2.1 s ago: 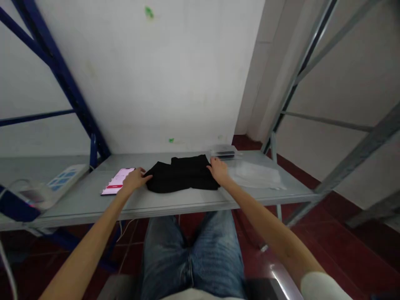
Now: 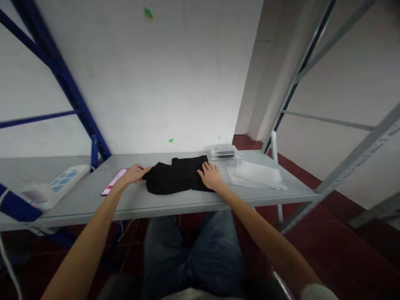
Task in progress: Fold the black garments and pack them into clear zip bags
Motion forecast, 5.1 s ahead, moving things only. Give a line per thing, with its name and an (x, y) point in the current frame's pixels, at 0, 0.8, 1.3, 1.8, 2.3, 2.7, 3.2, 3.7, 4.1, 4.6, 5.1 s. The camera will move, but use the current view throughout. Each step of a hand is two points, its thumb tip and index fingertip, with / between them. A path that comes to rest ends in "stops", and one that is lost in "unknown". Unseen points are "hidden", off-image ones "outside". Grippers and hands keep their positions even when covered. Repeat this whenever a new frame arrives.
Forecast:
black fabric garment: (178, 174) (176, 173) (191, 169) (186, 172) (186, 172) (187, 171) (186, 171) (187, 171) (191, 171) (191, 167) (194, 168)
left hand: (152, 169)/(145, 172) (156, 161)/(151, 156) (199, 167)/(195, 162) (175, 171)/(175, 168) (172, 175)/(172, 168) (172, 178)/(176, 169) (172, 180)/(173, 170) (176, 176)/(168, 176) (180, 169)/(172, 162) (194, 168)/(188, 156) (191, 176)/(188, 166)
right hand: (198, 170)/(201, 164) (165, 177)/(175, 163) (202, 159)/(202, 155) (181, 173)/(183, 164) (181, 174)/(183, 166) (178, 175)/(177, 168) (179, 177)/(179, 169) (192, 164)/(189, 157) (203, 156)/(200, 156) (187, 159)/(191, 164) (195, 161)/(194, 164)

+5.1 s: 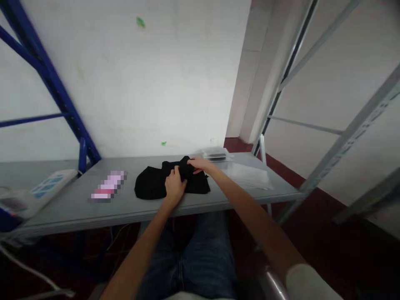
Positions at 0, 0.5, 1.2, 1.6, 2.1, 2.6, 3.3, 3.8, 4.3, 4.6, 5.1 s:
clear zip bag: (245, 175) (245, 175) (245, 175) (245, 175) (246, 174) (241, 173) (177, 168) (180, 168) (180, 171) (177, 172) (183, 170)
left hand: (183, 178)/(180, 169) (181, 181)/(184, 175) (185, 174)/(187, 168) (184, 180)/(186, 171) (185, 179)/(190, 171) (185, 178)/(187, 169) (166, 174)/(168, 174) (168, 175)/(170, 174) (172, 179)/(173, 173) (191, 175)/(193, 174) (167, 179)/(167, 178)
right hand: (187, 163)/(187, 166) (195, 172)/(197, 163) (187, 173)/(184, 166) (185, 175)/(186, 168) (242, 178)/(241, 173) (242, 176)/(241, 176) (189, 170)/(187, 169) (194, 180)/(191, 175) (198, 172)/(195, 172) (193, 174)/(190, 174) (205, 166)/(203, 168)

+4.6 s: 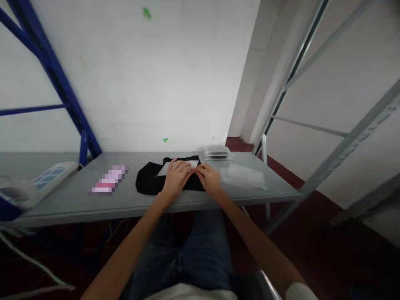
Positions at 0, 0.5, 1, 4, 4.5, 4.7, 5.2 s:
clear zip bag: (179, 167) (186, 166) (187, 164) (169, 162) (169, 161) (169, 163) (175, 163)
left hand: (193, 171)/(194, 171) (169, 174)/(169, 174) (175, 171)/(175, 172) (168, 173)/(172, 162) (168, 172)/(172, 162) (168, 173)/(172, 161) (177, 178)/(182, 165)
right hand: (195, 171)/(191, 171) (207, 163)/(204, 165) (203, 166)/(198, 164) (186, 170)/(193, 171) (185, 168)/(190, 164) (192, 165)/(195, 164) (191, 165)/(195, 162)

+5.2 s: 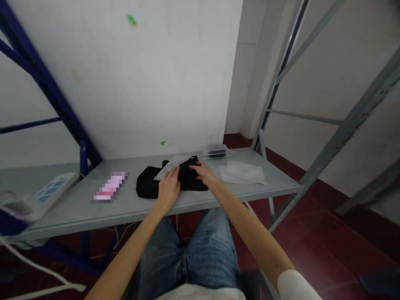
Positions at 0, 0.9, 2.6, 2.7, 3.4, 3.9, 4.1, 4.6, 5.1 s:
clear zip bag: (172, 166) (177, 166) stops
left hand: (175, 180)/(180, 167) (179, 178)/(179, 169) (158, 176)/(158, 174) (158, 177)/(158, 173) (162, 174)/(160, 171) (172, 188)/(167, 176) (172, 184)/(166, 173) (175, 194)/(172, 180) (175, 195)/(173, 181)
right hand: (189, 166)/(193, 163) (180, 170)/(184, 166) (161, 179)/(159, 179) (161, 180)/(159, 179) (202, 172)/(199, 171) (189, 184)/(187, 176) (188, 182)/(186, 175) (184, 189)/(186, 176) (183, 195)/(185, 179)

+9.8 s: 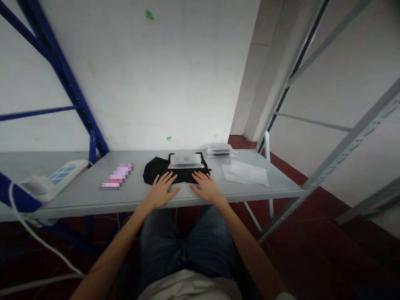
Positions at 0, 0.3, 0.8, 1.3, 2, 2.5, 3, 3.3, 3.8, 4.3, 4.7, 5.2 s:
black fabric garment: (186, 162) (186, 162) (186, 162) (186, 162) (186, 162) (186, 162) (186, 162) (186, 162) (186, 162) (193, 147) (218, 127) (217, 147)
clear zip bag: (186, 161) (186, 161) (186, 161) (186, 161) (186, 161) (186, 161) (186, 161) (186, 161) (185, 161) (192, 147) (217, 126) (216, 146)
right hand: (191, 185)/(191, 174) (191, 185)/(192, 174) (191, 185)/(191, 174) (191, 185)/(191, 174) (191, 185)/(191, 174) (191, 185)/(191, 174) (191, 185)/(192, 175) (189, 177)/(189, 166) (188, 167)/(183, 159) (200, 146)/(197, 144) (225, 128)/(220, 123) (226, 149)/(221, 144)

